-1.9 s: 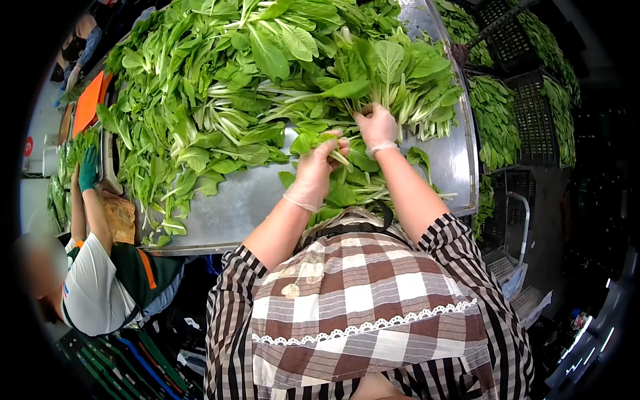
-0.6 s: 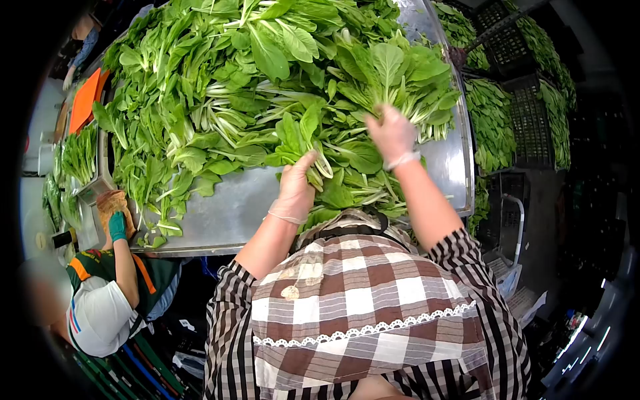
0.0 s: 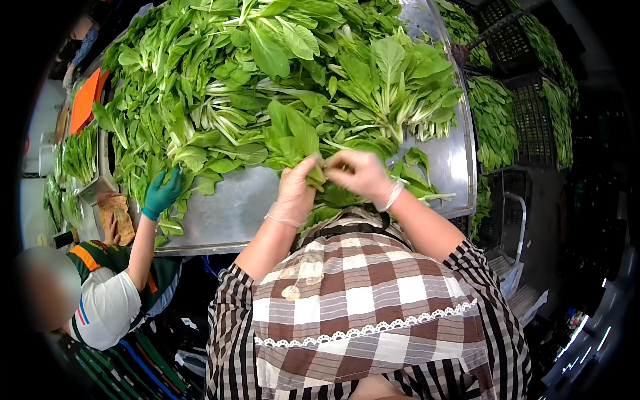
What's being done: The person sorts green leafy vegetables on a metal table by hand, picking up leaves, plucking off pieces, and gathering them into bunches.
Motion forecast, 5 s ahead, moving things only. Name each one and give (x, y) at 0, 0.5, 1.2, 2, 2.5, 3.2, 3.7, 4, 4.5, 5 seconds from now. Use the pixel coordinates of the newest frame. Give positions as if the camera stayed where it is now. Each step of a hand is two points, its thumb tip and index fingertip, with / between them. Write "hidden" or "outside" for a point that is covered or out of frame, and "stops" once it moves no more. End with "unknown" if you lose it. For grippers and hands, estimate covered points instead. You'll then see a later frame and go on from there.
bunch of leafy greens: (295, 140) (294, 152) (291, 155) (298, 141) (281, 150) (274, 152) (289, 152) (282, 153) (286, 147) (296, 148)
left hand: (312, 154)/(313, 150) (308, 162)/(313, 159) (304, 166)/(310, 164) (321, 164)/(320, 153) (302, 163)/(307, 157) (297, 171)/(302, 161) (306, 171)/(308, 167) (302, 167)/(306, 166) (309, 160)/(310, 153) (315, 165)/(316, 162)
right hand: (338, 165)/(341, 161) (383, 110)/(391, 106) (383, 122)/(388, 120) (342, 172)/(345, 166) (338, 186)/(342, 188) (330, 176)/(329, 171) (378, 116)/(388, 117) (372, 124)/(370, 129) (339, 167)/(334, 171) (375, 116)/(386, 117)

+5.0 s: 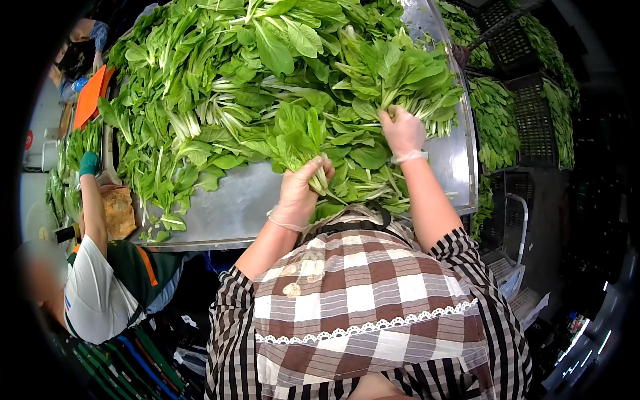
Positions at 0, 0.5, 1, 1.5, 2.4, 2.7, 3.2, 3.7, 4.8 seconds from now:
bunch of leafy greens: (300, 143) (287, 141) (298, 141) (288, 139) (275, 134) (250, 146) (236, 203) (242, 206) (242, 206)
left hand: (318, 160)/(320, 157) (309, 154)/(311, 149) (317, 162)/(317, 153) (314, 160)/(307, 148) (288, 150)/(296, 144) (273, 168)/(276, 156) (250, 225)/(232, 209) (221, 194)/(187, 183) (274, 151)/(265, 142)
right hand: (378, 113)/(388, 114) (366, 131)/(365, 132) (326, 175)/(326, 179) (331, 179)/(337, 179) (317, 174)/(312, 165) (305, 190)/(310, 191) (343, 188)/(343, 179) (289, 149)/(288, 141) (274, 149)/(274, 132)

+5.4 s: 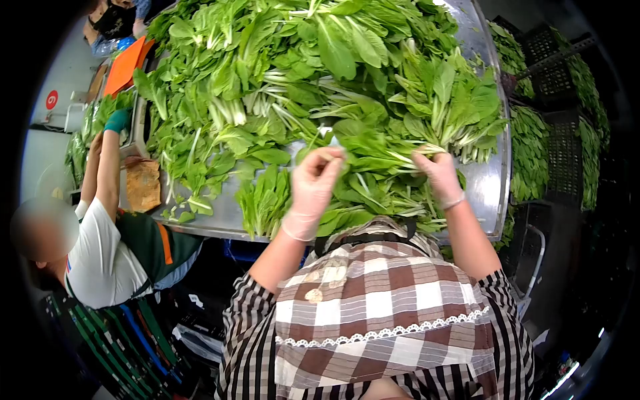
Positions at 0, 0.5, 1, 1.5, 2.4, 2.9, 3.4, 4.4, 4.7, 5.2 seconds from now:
bunch of leafy greens: (385, 155) (383, 157) (400, 159) (381, 139) (337, 169) (328, 154) (347, 157) (334, 151) (304, 147) (326, 167)
left hand: (342, 164)/(344, 158) (288, 126)/(296, 115) (307, 127)/(304, 118) (378, 180)/(373, 171) (365, 188)/(367, 181) (349, 179)/(343, 174) (349, 185)/(342, 173) (357, 180)/(355, 173) (342, 165)/(337, 160) (361, 179)/(360, 173)
right hand: (412, 155)/(412, 152) (406, 182)/(404, 174) (408, 201)/(400, 189) (390, 184)/(397, 177) (385, 188)/(382, 188) (399, 208)/(408, 201) (381, 196)/(385, 190) (370, 179)/(369, 180) (378, 173)/(379, 175) (377, 193)/(382, 193)

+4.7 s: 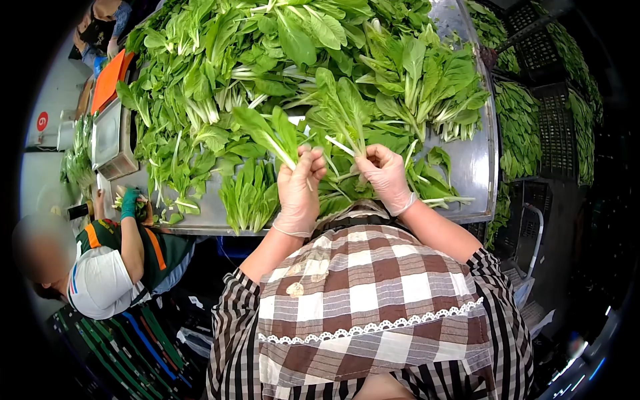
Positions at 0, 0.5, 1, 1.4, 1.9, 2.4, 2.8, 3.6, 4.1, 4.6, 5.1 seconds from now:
bunch of leafy greens: (275, 138) (299, 156) (248, 161) (272, 149) (302, 145) (283, 142) (300, 134) (302, 142) (293, 141) (286, 143) (293, 147)
left hand: (315, 154)/(311, 148) (336, 166)/(335, 160) (275, 166)/(279, 158) (300, 160)/(306, 155) (325, 155)/(331, 153) (309, 157)/(312, 157) (334, 158)/(327, 148) (328, 164)/(330, 147) (323, 159)/(325, 146) (313, 160)/(320, 162) (315, 163)/(323, 165)
right hand: (355, 158)/(356, 161) (355, 179)/(361, 179) (348, 122)/(352, 123) (363, 92)/(356, 103) (348, 117)/(346, 132) (348, 126)/(346, 134) (338, 166)/(341, 166) (343, 169)/(337, 167) (366, 192)/(375, 191) (373, 62)/(373, 56) (389, 35)/(393, 25)

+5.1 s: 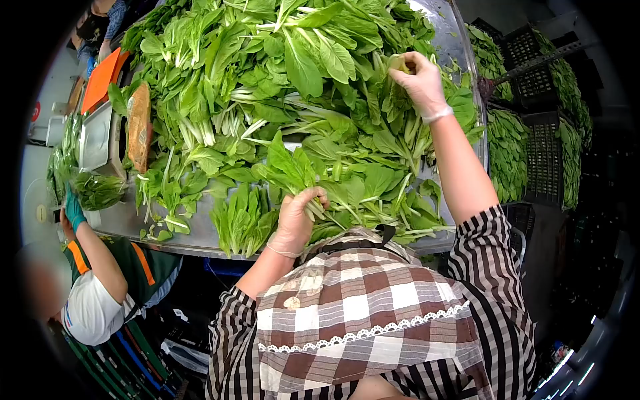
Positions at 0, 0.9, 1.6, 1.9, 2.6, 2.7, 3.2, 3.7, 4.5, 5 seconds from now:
bunch of leafy greens: (293, 173) (287, 175) (294, 166) (269, 167) (284, 166) (290, 167) (305, 164) (304, 163) (295, 167) (309, 164)
left hand: (314, 190)/(321, 192) (311, 189)/(313, 186) (320, 189)/(312, 174) (287, 187)/(289, 179) (306, 191)/(310, 181) (317, 191)/(317, 180) (329, 186)/(329, 181) (325, 188)/(325, 179) (323, 190)/(322, 176) (329, 190)/(323, 176)
right hand: (391, 69)/(396, 59) (372, 177)/(372, 174) (344, 201)/(350, 198) (362, 211)/(361, 207) (367, 183)/(365, 181) (362, 185)/(361, 185) (352, 192)/(351, 195) (398, 167)/(400, 168) (341, 197)/(341, 200) (335, 202)/(341, 199)

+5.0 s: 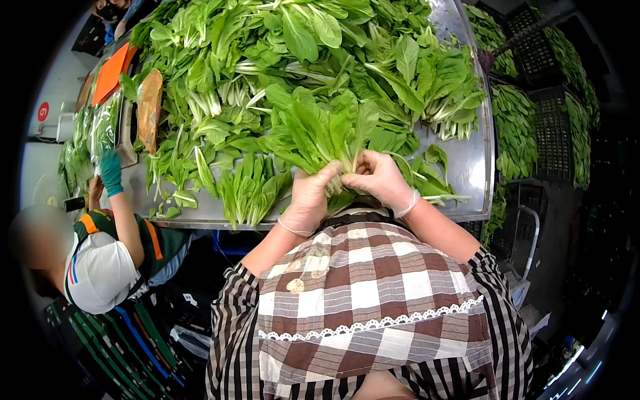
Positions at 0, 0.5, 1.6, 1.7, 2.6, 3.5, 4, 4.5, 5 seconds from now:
bunch of leafy greens: (315, 135) (287, 139) (223, 176) (224, 172) (217, 179) stops
bunch of leafy greens: (398, 90) (398, 90) (398, 90) (382, 68) (320, 129) (307, 147) (286, 150) (304, 137) (299, 139)
leafy green stalk: hidden hidden hidden hidden (386, 65) (377, 64) (356, 105) hidden hidden
left hand: (337, 164)/(331, 148) (325, 160)/(321, 150) (237, 211)/(199, 196) (238, 209)/(203, 194) (357, 168)/(356, 149) (331, 155)/(336, 152) (320, 151)/(316, 145) (328, 162)/(325, 149) (326, 163)/(324, 155)
right hand: (344, 176)/(351, 173) (344, 167)/(344, 165) (384, 91)/(391, 70) (372, 77)/(375, 63) (371, 140)/(363, 136) (374, 103)/(384, 103) (354, 147)/(349, 149) (343, 167)/(345, 166) (350, 173)/(354, 168)

